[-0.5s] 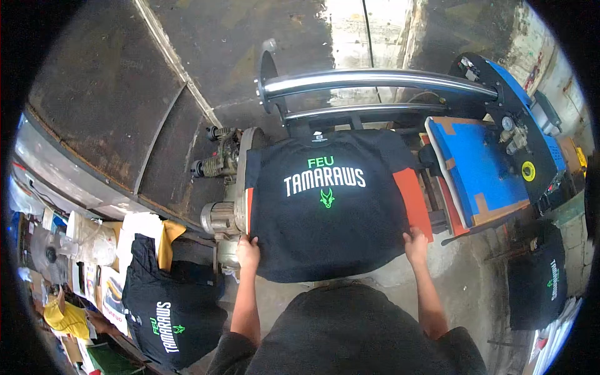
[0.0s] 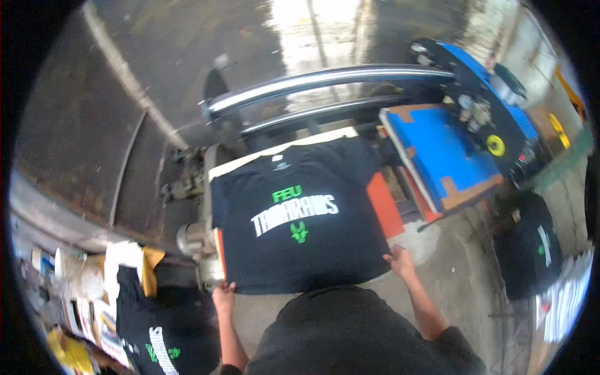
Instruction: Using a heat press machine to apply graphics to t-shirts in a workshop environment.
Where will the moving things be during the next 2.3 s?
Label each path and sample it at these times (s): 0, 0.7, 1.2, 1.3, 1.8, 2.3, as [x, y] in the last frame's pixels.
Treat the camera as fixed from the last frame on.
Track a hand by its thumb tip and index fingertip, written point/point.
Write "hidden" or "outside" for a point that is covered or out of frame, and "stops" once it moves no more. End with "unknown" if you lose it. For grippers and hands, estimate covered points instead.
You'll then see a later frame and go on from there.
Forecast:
blue heat press head: [464, 136] [463, 130] [456, 121] [456, 122] [421, 132] [337, 171]
left hand: [233, 285]/[226, 286] [242, 304]/[240, 304] [281, 357]/[277, 354] [278, 352]/[277, 349] [263, 332]/[265, 331] [262, 351]/[265, 348]
right hand: [387, 257]/[394, 256] [505, 181]/[513, 173] [504, 175]/[509, 171] [503, 178]/[509, 175] [475, 194]/[485, 185] [426, 223]/[426, 229]

